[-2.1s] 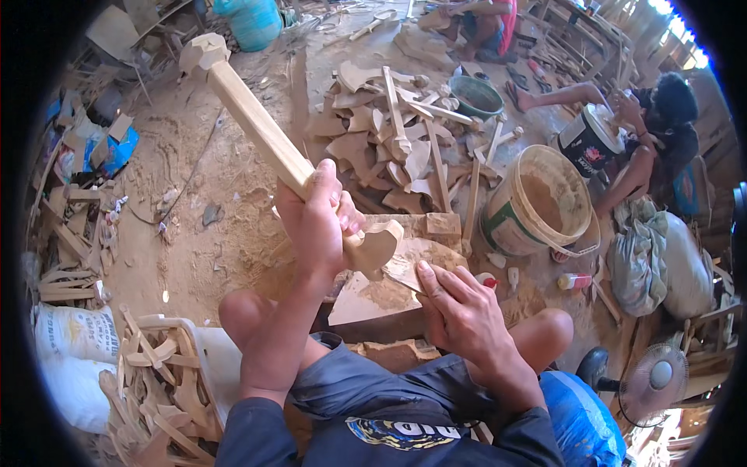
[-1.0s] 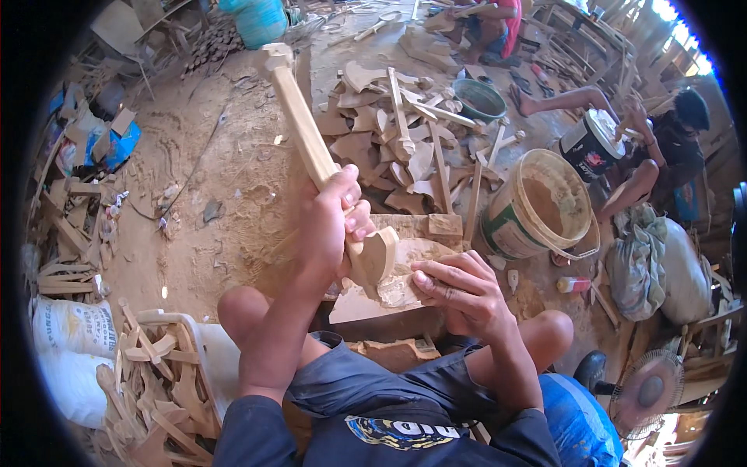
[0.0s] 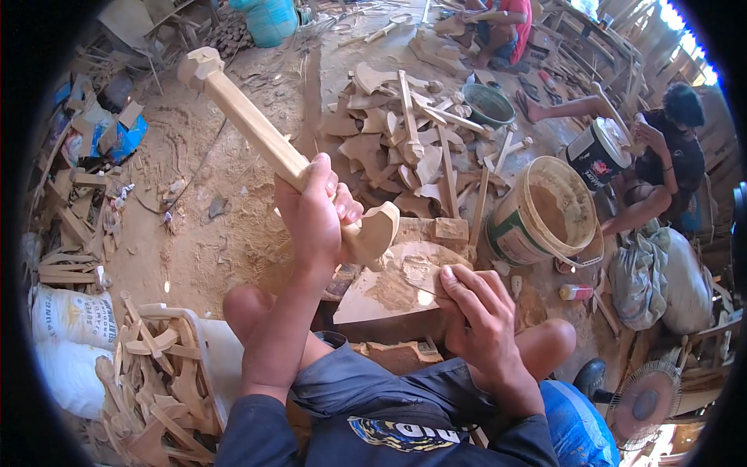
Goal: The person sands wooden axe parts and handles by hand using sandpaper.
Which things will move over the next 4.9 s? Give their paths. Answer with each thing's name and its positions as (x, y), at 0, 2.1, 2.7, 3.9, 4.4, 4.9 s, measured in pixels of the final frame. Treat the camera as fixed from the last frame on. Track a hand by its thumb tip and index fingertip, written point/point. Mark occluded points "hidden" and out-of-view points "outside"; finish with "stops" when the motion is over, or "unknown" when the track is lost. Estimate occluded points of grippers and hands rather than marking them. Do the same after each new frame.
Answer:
wooden toy axe: (294, 169) (300, 171) (308, 169) (329, 199) (320, 195) (296, 168)
small flat sanding block: (427, 277) (414, 270) (413, 282) (400, 281) (413, 275) (419, 288)
left hand: (325, 154)/(318, 175) (335, 156)/(328, 185) (336, 158)/(328, 179) (323, 165)/(319, 190) (310, 159)/(306, 187) (324, 157)/(317, 181)
right hand: (448, 301)/(446, 272) (436, 294)/(432, 266) (438, 301)/(431, 274) (404, 297)/(405, 273) (430, 296)/(427, 273) (446, 305)/(434, 281)

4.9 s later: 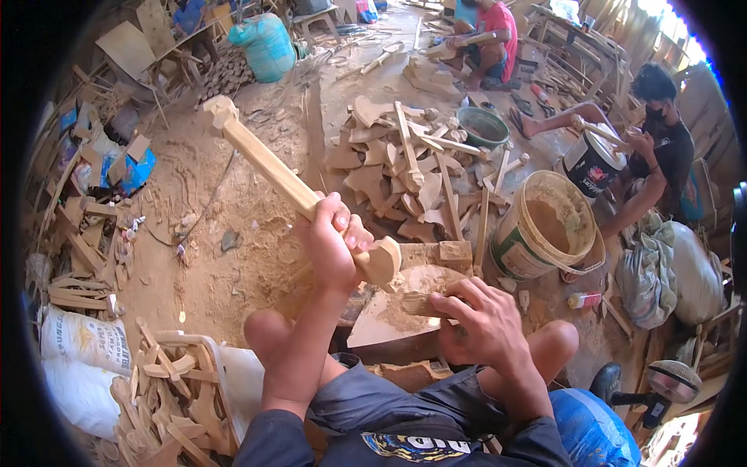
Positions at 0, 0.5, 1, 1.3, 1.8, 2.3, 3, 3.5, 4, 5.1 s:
wooden toy axe: (307, 203) (334, 230) (349, 237) (355, 237) (360, 244) (357, 243) (338, 228) (333, 238) (331, 228) (296, 211)
small flat sanding block: (424, 305) (404, 292) (414, 297) (432, 278) (422, 286) (416, 289) (405, 294) (399, 311) (414, 295) (411, 279)
right hand: (450, 319)/(437, 297) (424, 309)/(415, 289) (437, 306)/(430, 290) (451, 293)/(447, 281) (445, 299)/(438, 289) (437, 305)/(430, 288) (417, 312)/(417, 289) (412, 322)/(412, 305) (437, 307)/(433, 292) (426, 302)/(426, 284)

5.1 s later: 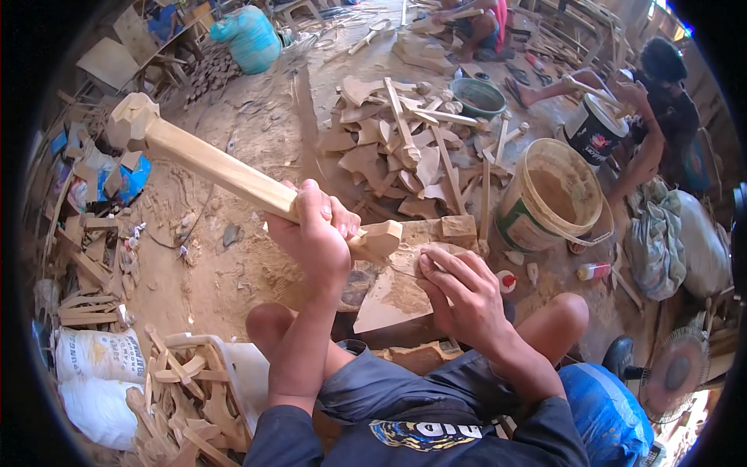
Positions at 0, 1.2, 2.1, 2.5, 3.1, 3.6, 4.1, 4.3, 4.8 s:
wooden toy axe: (280, 201) (275, 198) (286, 196) (281, 196) (305, 223) (337, 222) (297, 200) (331, 174) (382, 175)
small flat sanding block: (411, 262) (431, 255) (413, 266) (430, 271) (459, 237) (459, 225) (462, 228) (489, 211) (527, 209)
left hand: (307, 178)/(304, 204) (305, 180)/(292, 192) (318, 182)/(307, 194) (316, 183)/(305, 193) (278, 184)/(277, 207) (308, 189)/(306, 198) (332, 201)/(324, 200) (353, 174)/(346, 169) (395, 210)/(390, 195)
right hand: (428, 284)/(426, 265) (447, 279)/(446, 263) (430, 287)/(430, 269) (446, 293)/(444, 276) (451, 257)/(464, 231) (439, 242)/(438, 239) (449, 244)/(444, 240) (472, 227)/(467, 221) (512, 214)/(508, 209)

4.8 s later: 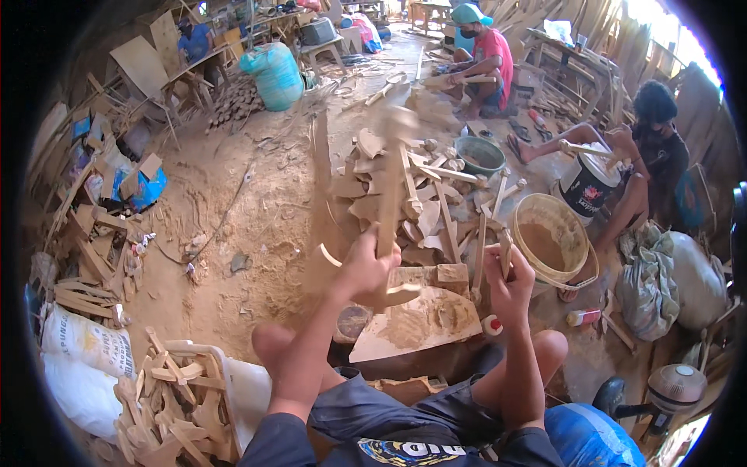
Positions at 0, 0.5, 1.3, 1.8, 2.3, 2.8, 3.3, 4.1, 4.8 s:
wooden toy axe: (388, 222) (377, 244) (381, 230) (409, 250) (417, 258) (416, 256) (409, 249) (416, 252) (417, 250)
small flat sanding block: (505, 253) (465, 273) (441, 286) (447, 255) (441, 259) (449, 265) (457, 267) (461, 256) (461, 257)
left hand: (396, 252)/(393, 239) (397, 280)/(399, 279) (401, 236)/(392, 244) (420, 286)/(414, 282) (429, 294)/(423, 290) (422, 291)/(419, 288) (414, 281)/(412, 279) (413, 295)/(413, 284) (409, 285)/(408, 279)
right hand: (493, 258)/(489, 254) (457, 279)/(459, 277) (424, 299)/(441, 275) (449, 284)/(454, 251) (446, 285)/(452, 258) (457, 292)/(465, 263) (461, 292)/(468, 265) (464, 283)/(476, 258) (468, 283)/(477, 261)

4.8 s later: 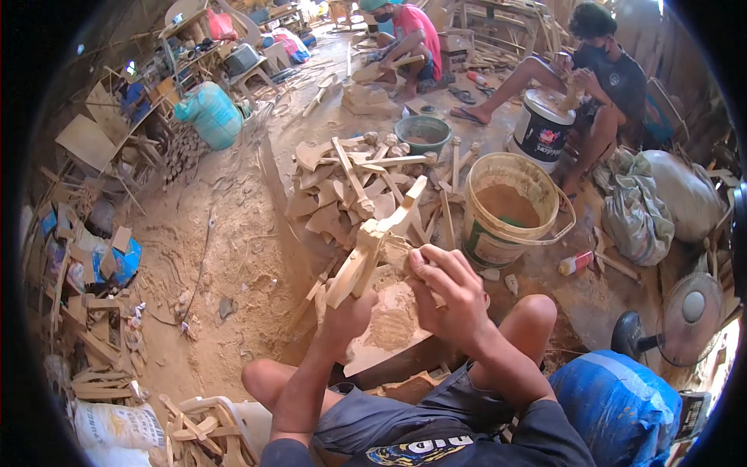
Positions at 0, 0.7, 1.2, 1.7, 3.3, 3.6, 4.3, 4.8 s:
wooden toy axe: (366, 255) (335, 279) (334, 279) (332, 278) (362, 282) (373, 271) (364, 273) (287, 279)
small flat sanding block: (400, 255) (404, 272) (395, 274) (407, 270) (510, 254) (452, 298) (431, 293) (366, 295)
left hand: (368, 291)/(366, 286) (312, 267)/(311, 266) (309, 268)/(309, 268) (316, 268)/(316, 266) (334, 272)/(345, 272) (338, 260)/(346, 248) (354, 250)/(356, 248) (238, 252)/(278, 218)
right hand: (417, 278)/(417, 255) (439, 296)/(415, 270) (428, 297)/(408, 274) (439, 289)/(424, 266) (454, 261)/(459, 231) (411, 281)/(413, 268) (388, 302)/(388, 268) (389, 312)/(367, 287)

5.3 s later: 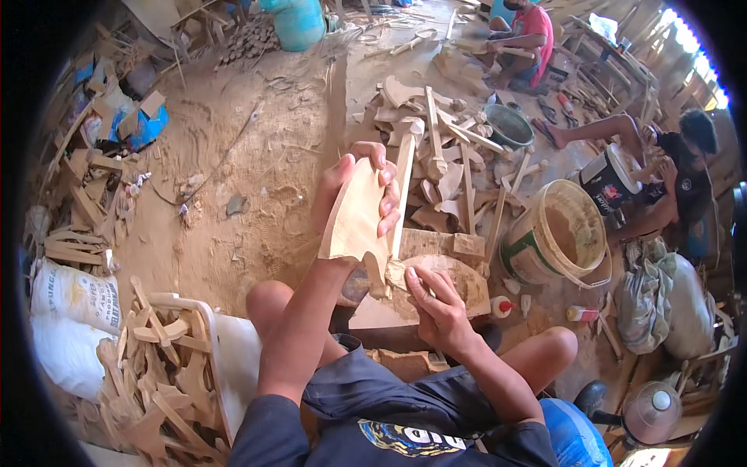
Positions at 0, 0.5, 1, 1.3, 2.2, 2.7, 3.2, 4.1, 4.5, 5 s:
wooden toy axe: (368, 216) (376, 227) (377, 228) (380, 227) (382, 238) (381, 238) (376, 236) (373, 231) (370, 230) (392, 238)
small flat sanding block: (400, 276) (415, 269) (395, 308) (419, 268) (408, 288) (418, 274) (418, 282) (418, 285) (418, 292) (406, 303)
left hand: (330, 152)/(374, 164) (361, 159)/(390, 176) (375, 164)/(395, 178) (374, 163)/(398, 178) (386, 178)/(405, 189) (380, 176)/(405, 189) (377, 179)/(401, 189) (359, 169)/(386, 182) (365, 169)/(383, 180) (385, 180)/(397, 185)
right hand: (417, 299)/(406, 272) (446, 297)/(425, 266) (439, 327)/(409, 295) (446, 290)/(429, 265) (445, 308)/(423, 280) (440, 294)/(432, 274) (448, 316)/(429, 281) (436, 304)/(426, 287) (444, 311)/(429, 292) (441, 327)/(419, 301)

